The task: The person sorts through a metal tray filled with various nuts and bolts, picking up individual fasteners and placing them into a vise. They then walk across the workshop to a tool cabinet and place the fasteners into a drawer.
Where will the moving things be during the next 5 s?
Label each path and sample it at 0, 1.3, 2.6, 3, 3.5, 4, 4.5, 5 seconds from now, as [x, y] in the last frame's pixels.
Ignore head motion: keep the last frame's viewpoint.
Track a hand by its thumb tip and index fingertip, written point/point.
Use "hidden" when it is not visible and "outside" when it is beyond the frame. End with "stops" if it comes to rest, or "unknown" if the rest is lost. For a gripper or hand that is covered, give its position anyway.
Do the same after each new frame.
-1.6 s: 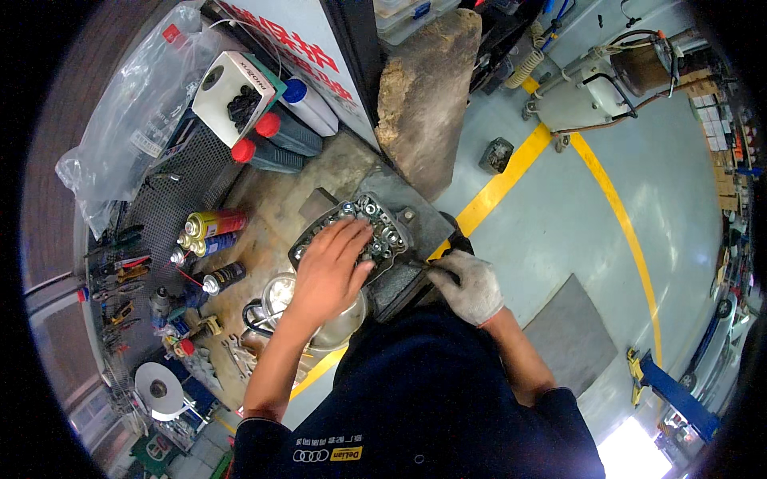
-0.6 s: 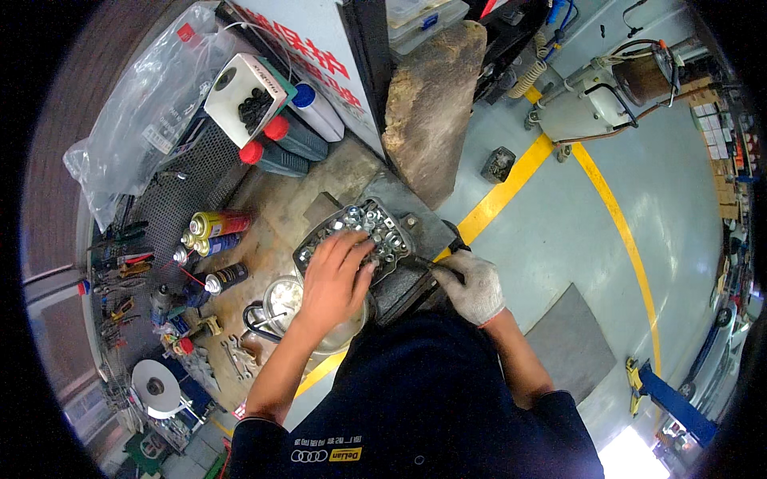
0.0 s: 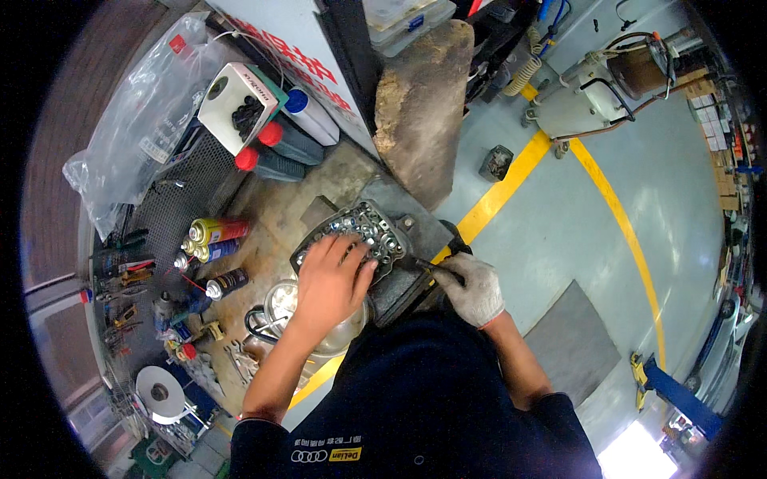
left hand: [376, 269]/[368, 243] [370, 280]/[360, 243] [342, 270]/[345, 254] [347, 241]/[345, 220] [339, 269]/[338, 250] [342, 239]/[342, 226] [341, 246]/[341, 232] [341, 240]/[338, 224]

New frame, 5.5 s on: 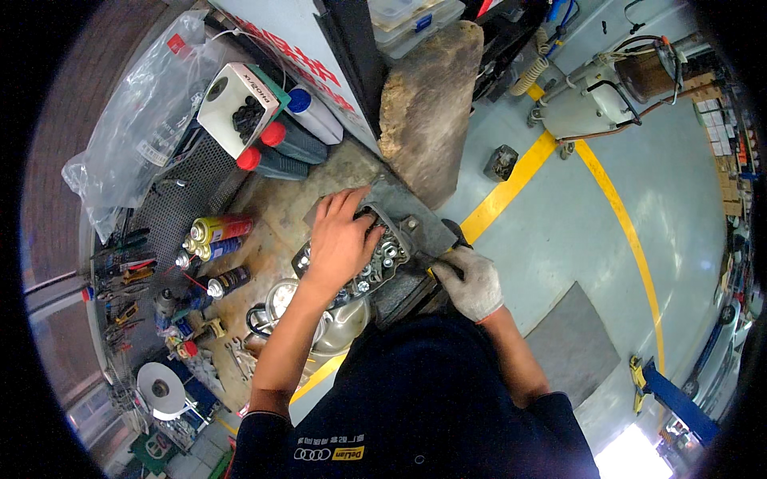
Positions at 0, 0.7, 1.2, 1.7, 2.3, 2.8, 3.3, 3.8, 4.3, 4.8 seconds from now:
dark threaded metal stud: [436, 261] [436, 260] [416, 271] [408, 284] [410, 297] [412, 295] [413, 296] [417, 295] stops
silver flange nut: hidden hidden [371, 261] [377, 276] [387, 294] [392, 296] [395, 294] [396, 291] [405, 296] [403, 294]
left hand: [376, 234]/[371, 222] [377, 232]/[371, 220] [364, 269]/[361, 261] [378, 287]/[378, 266] [383, 305]/[385, 288] [382, 304]/[386, 289] [382, 308]/[390, 292] [395, 302]/[396, 281] [395, 302]/[398, 289] [396, 305]/[403, 284]
right hand: [438, 268]/[441, 259] [437, 267]/[442, 260] [415, 279]/[416, 265] [405, 291]/[407, 275] [406, 303]/[411, 291] [408, 303]/[413, 292] [411, 303]/[415, 290] [413, 303]/[417, 291] [419, 302]/[420, 291] [425, 300]/[423, 291]

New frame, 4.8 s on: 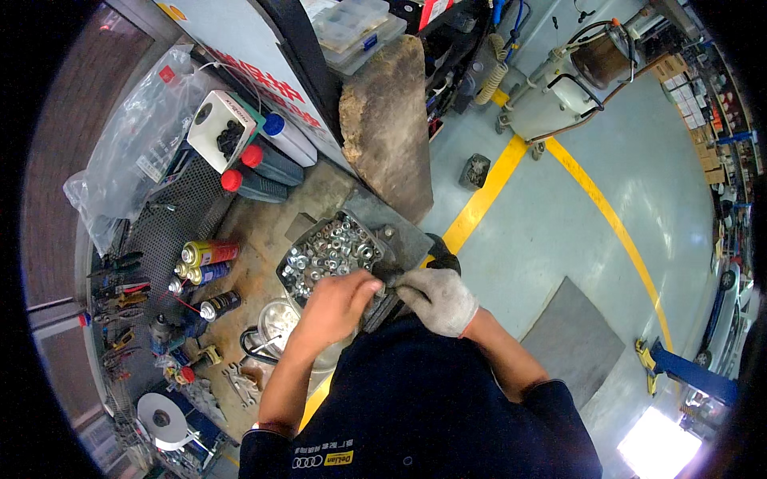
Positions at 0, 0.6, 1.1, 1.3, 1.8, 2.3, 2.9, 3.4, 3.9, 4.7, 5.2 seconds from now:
dark threaded metal stud: [397, 287] [399, 291] [402, 291] [417, 285] hidden hidden [448, 299] [435, 303] [425, 316] stops
silver flange nut: [381, 289] [383, 292] [391, 289] hidden hidden hidden hidden [428, 302] [415, 315] stops
left hand: [375, 299]/[379, 278] [381, 303]/[380, 290] [385, 297]/[385, 278] [388, 307]/[395, 289] [425, 284]/[425, 269] [452, 305]/[455, 285] [426, 311]/[449, 294] [427, 302]/[429, 287] [421, 326]/[418, 309] [416, 329]/[413, 312] [416, 330]/[410, 314]
right hand: [403, 292]/[401, 286] [412, 285]/[406, 280] [415, 280]/[412, 268] [421, 283]/[417, 269] [455, 295]/[460, 276] [464, 306]/[471, 291] [460, 297]/[456, 287] [448, 299]/[443, 287] [432, 316]/[429, 295] [428, 318]/[421, 302] [428, 322]/[423, 307]

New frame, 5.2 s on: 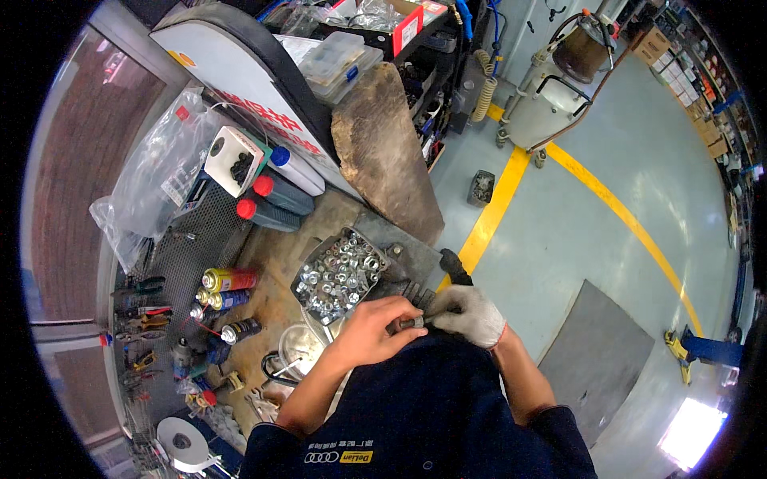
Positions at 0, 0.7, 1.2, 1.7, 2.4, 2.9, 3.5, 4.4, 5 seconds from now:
dark threaded metal stud: [430, 319] [419, 315] [412, 323] [385, 299] [374, 279] [374, 274] stops
silver flange nut: [419, 322] [408, 315] [401, 323] [376, 300] hidden hidden hidden hidden hidden
left hand: [423, 332]/[416, 316] [409, 319]/[413, 298] [390, 323]/[404, 285] [346, 322]/[353, 264] [321, 303]/[323, 248] [319, 293]/[327, 246] [322, 297]/[334, 253] [325, 298]/[337, 256] [321, 297]/[326, 253]
right hand: [436, 325]/[431, 312] [423, 313]/[431, 313] [421, 317]/[421, 314] [392, 293]/[406, 296] [376, 281]/[391, 283] [376, 280]/[388, 281] [376, 279]/[387, 277] [389, 279]/[389, 272] [373, 267]/[386, 269]

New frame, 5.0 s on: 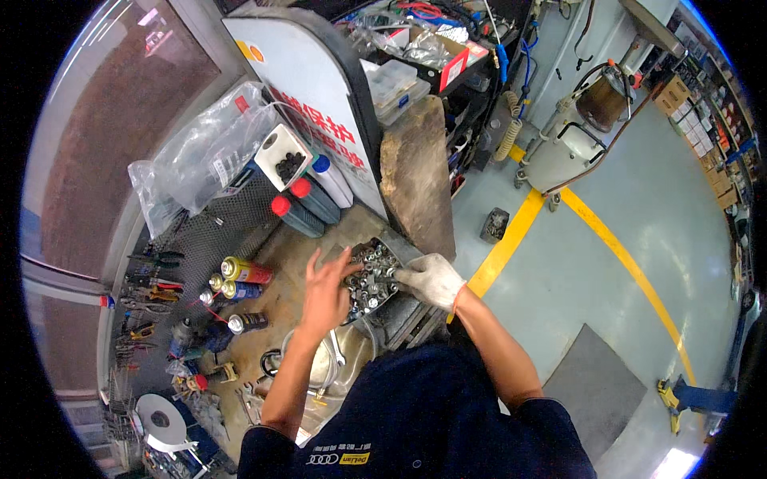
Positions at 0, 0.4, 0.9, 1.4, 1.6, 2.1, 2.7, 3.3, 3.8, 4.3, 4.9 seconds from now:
dark threaded metal stud: [393, 279] [387, 273] [383, 266] [373, 268] [376, 269] [430, 286] [603, 292] [705, 268] [732, 280] [739, 286] [737, 306]
left hand: [343, 297]/[356, 256] [343, 290]/[353, 249] [341, 286]/[347, 246] [336, 294]/[343, 258] [358, 289]/[361, 272] [367, 275]/[361, 261] [605, 304]/[602, 288] [703, 263]/[704, 261] [729, 264]/[732, 265] [736, 273]/[737, 271] [739, 304]/[739, 305]
right hand: [396, 276]/[405, 281] [393, 271]/[395, 280] [394, 262]/[399, 276] [376, 266]/[382, 277] [378, 271]/[381, 280] [440, 299]/[439, 284] [609, 292]/[604, 289] [708, 276]/[706, 273] [735, 278]/[735, 279] [743, 284]/[743, 285] [736, 308]/[734, 310]

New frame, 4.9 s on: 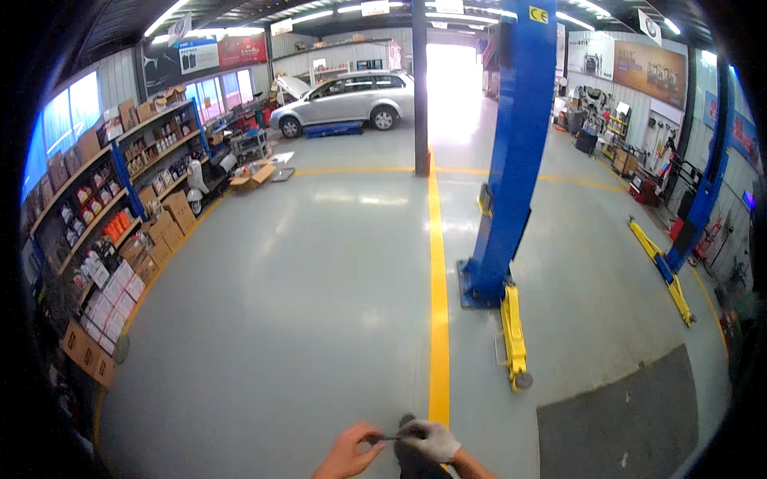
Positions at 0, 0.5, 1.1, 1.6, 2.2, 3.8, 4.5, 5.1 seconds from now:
dark threaded metal stud: [391, 437] [326, 272] [323, 189] [292, 159] [310, 136] hidden hidden hidden
left hand: [386, 443]/[383, 430] [328, 274]/[328, 273] [322, 186]/[323, 185] [292, 159]/[291, 158] [307, 133]/[307, 132] [293, 147]/[292, 149] [302, 122]/[302, 124] [288, 133]/[287, 134]
right hand: [401, 439]/[401, 432] [332, 272]/[332, 270] [327, 191]/[327, 195] [294, 157]/[293, 162] [310, 139]/[312, 141] [312, 106]/[311, 107] [316, 111]/[316, 111] [300, 106]/[301, 106]

